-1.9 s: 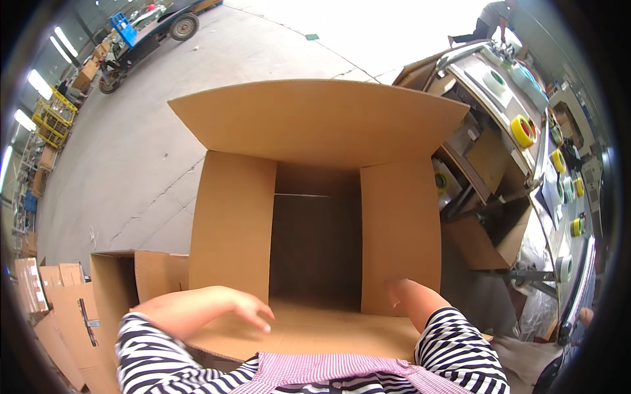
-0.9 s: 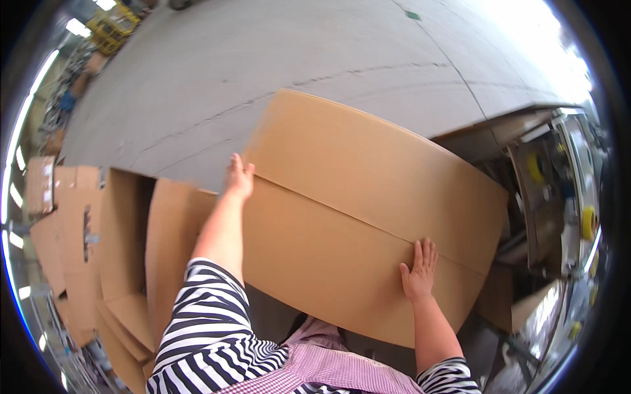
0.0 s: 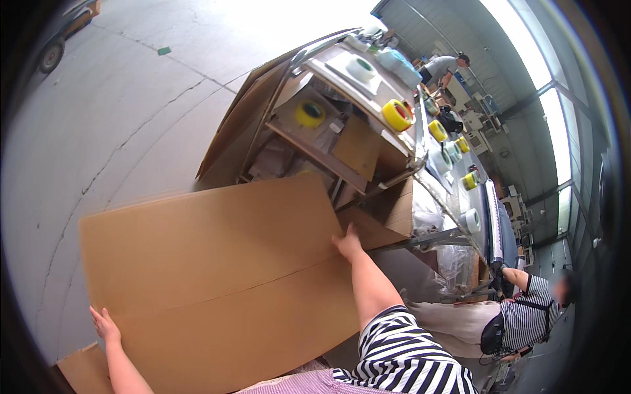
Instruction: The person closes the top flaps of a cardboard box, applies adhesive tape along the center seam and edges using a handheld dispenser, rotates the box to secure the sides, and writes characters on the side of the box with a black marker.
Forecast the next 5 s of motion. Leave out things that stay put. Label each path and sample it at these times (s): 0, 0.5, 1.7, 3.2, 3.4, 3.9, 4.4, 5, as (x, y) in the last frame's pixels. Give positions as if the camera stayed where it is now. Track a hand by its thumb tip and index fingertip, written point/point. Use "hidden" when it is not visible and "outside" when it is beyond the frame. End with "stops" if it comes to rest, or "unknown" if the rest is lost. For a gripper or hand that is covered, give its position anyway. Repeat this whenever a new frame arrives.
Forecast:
large brown cardboard box: (222, 286) (219, 297) (202, 283) (214, 277) (210, 282) (227, 292) (220, 293) (216, 291)
orange tape dispenser with yellow roll: (397, 114) (394, 114) (151, 320) (150, 320) (150, 320) (313, 276) (305, 271) (347, 250)
left hand: (102, 308)/(88, 304) (95, 315)/(83, 311) (108, 314)/(90, 308) (102, 312)/(100, 309) (140, 328)/(115, 303) (135, 338)/(106, 306) (285, 302)/(268, 272) (275, 305)/(260, 272)
right hand: (336, 236)/(352, 222) (396, 107)/(406, 114) (172, 318)/(150, 304) (177, 316)/(145, 306) (178, 318)/(147, 305) (338, 276)/(311, 263) (327, 270)/(299, 262) (358, 245)/(339, 243)

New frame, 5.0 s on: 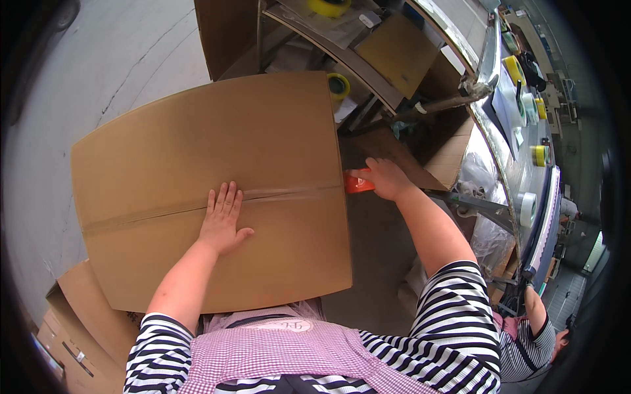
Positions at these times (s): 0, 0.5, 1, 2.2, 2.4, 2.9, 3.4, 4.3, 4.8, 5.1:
orange tape dispenser with yellow roll: (359, 182) (360, 249) (196, 295) (372, 224) (375, 227) (338, 302) (196, 338) (274, 309) (265, 314) (258, 312)
left hand: (249, 230)/(238, 189) (294, 243)/(305, 229) (171, 280)/(177, 278) (88, 271)/(85, 272) (141, 250)/(120, 246) (292, 304)/(313, 289) (171, 331)/(171, 318) (121, 296)/(122, 295) (120, 295)/(132, 305) (203, 285)/(194, 285)
right hand: (377, 179)/(355, 170) (372, 262)/(368, 239) (221, 302)/(189, 296) (387, 229)/(365, 220) (391, 232)/(373, 219) (352, 309)/(342, 305) (217, 338)/(193, 350) (298, 319)/(268, 307) (283, 321)/(258, 313) (278, 320)/(251, 311)

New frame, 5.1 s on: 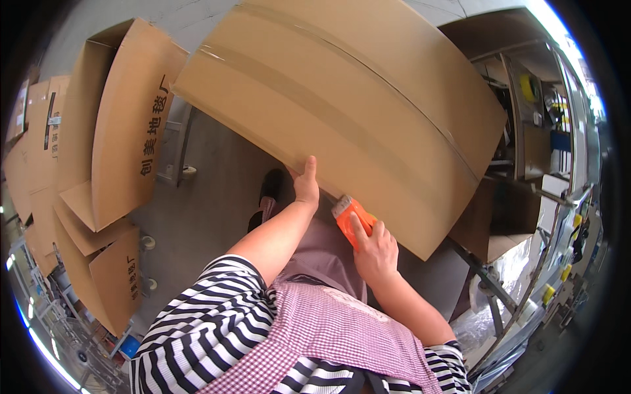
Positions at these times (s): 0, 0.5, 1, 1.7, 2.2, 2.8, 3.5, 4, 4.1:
orange tape dispenser with yellow roll: (354, 221) (429, 275) (433, 266) (455, 290) (435, 253) (395, 285) (403, 277) (399, 260) (398, 260)
left hand: (305, 156)/(278, 151) (298, 153)/(286, 146) (283, 146)/(283, 149) (478, 245)/(467, 261) (467, 201)/(465, 202) (496, 93)/(492, 86) (454, 180)/(457, 168) (419, 236)/(422, 222) (419, 235)/(422, 222)
right hand: (362, 243)/(355, 214) (431, 292)/(432, 273) (431, 280)/(438, 261) (440, 303)/(470, 294) (415, 271)/(446, 259) (381, 300)/(402, 288) (392, 292)/(411, 277) (394, 274)/(399, 267) (393, 273)/(394, 270)

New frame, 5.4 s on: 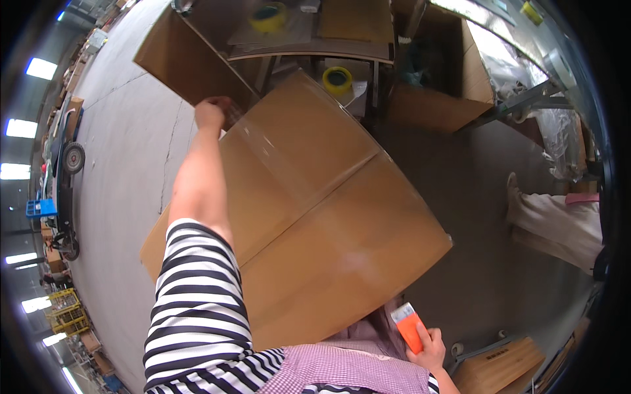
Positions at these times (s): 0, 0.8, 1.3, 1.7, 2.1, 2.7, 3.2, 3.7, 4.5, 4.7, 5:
orange tape dispenser with yellow roll: (409, 328) (416, 325) (301, 314) (224, 333) (213, 322) (310, 384) (309, 363) (268, 368) (295, 379) (293, 387) outside
left hand: (234, 101)/(235, 100) (330, 221)/(332, 217) (264, 291)/(280, 288) (200, 325)/(210, 326) (198, 296)/(200, 298) (176, 179)/(178, 180) (184, 183)/(185, 181) (215, 318)/(211, 310) (274, 333)/(283, 338) (264, 356)/(285, 361) (269, 380)/(287, 391)
right hand: (409, 347)/(416, 325) (414, 343)/(427, 318) (314, 324)/(305, 319) (234, 347)/(223, 346) (228, 336)/(208, 324) outside/(311, 385) (310, 372)/(315, 356) (270, 377)/(276, 371) (295, 388)/(306, 383) (297, 393)/(301, 391) outside

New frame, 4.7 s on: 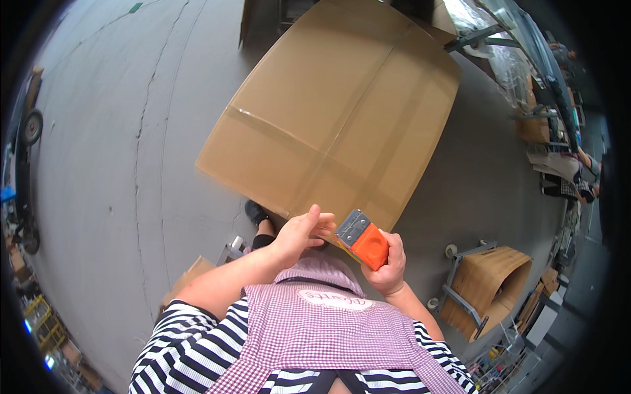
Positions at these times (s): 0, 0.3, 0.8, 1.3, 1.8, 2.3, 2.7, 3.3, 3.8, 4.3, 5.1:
orange tape dispenser with yellow roll: (363, 240) (370, 261) (383, 274) (385, 263) (376, 267) (376, 267) (333, 252) (398, 275) (394, 275) (404, 288) (378, 265)
left hand: (316, 207)/(333, 221) (340, 227)/(359, 247) (359, 258)/(368, 260) (369, 245)/(377, 237) (347, 255)/(347, 253) (346, 261)/(349, 251) (313, 231)/(313, 231) (189, 158)/(189, 159) (188, 152)/(183, 154) (186, 144)/(187, 149) (203, 159)/(188, 175)
right hand: (366, 254)/(379, 232) (371, 268)/(390, 250) (382, 283)/(407, 271) (388, 281)/(399, 245) (381, 279)/(387, 252) (385, 273)/(394, 252) (346, 266)/(346, 240) (405, 292)/(401, 270) (401, 294)/(398, 270) (410, 304)/(407, 283) (381, 279)/(384, 255)

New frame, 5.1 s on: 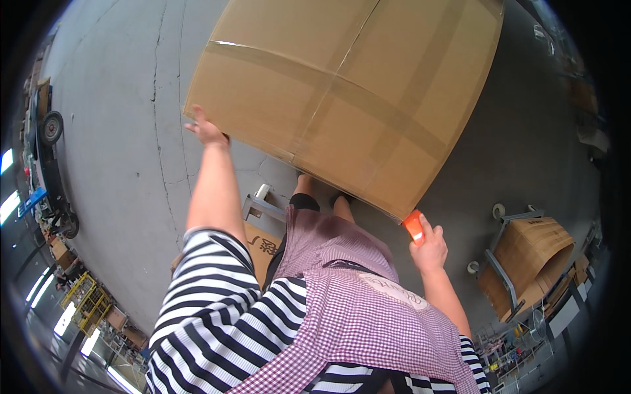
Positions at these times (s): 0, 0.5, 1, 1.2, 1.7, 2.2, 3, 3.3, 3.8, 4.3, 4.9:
large brown cardboard box: (345, 89) (345, 89) (345, 89) (345, 89) (379, 45) (475, 81) stops
orange tape dispenser with yellow roll: (414, 226) (420, 218) (428, 222) (426, 225) (450, 184) (517, 210) (480, 121) (506, 272) (484, 258) (501, 275) (473, 187)
left hand: (198, 106)/(192, 126) (398, 205)/(389, 210) (336, 212)/(346, 197) (208, 138)/(201, 133) (246, 103)/(228, 102) (460, 163)/(460, 179) outside outside outside (507, 247)/(501, 247) (438, 125)/(434, 129)
right hand: (416, 243)/(422, 215) (423, 233)/(435, 208) (435, 236)/(427, 221) (433, 236)/(425, 221) (462, 197)/(458, 185) (517, 231)/(536, 212) (484, 157)/(495, 121) (503, 284)/(516, 259) (487, 270)/(490, 249) (491, 286)/(515, 276) (463, 216)/(481, 192)

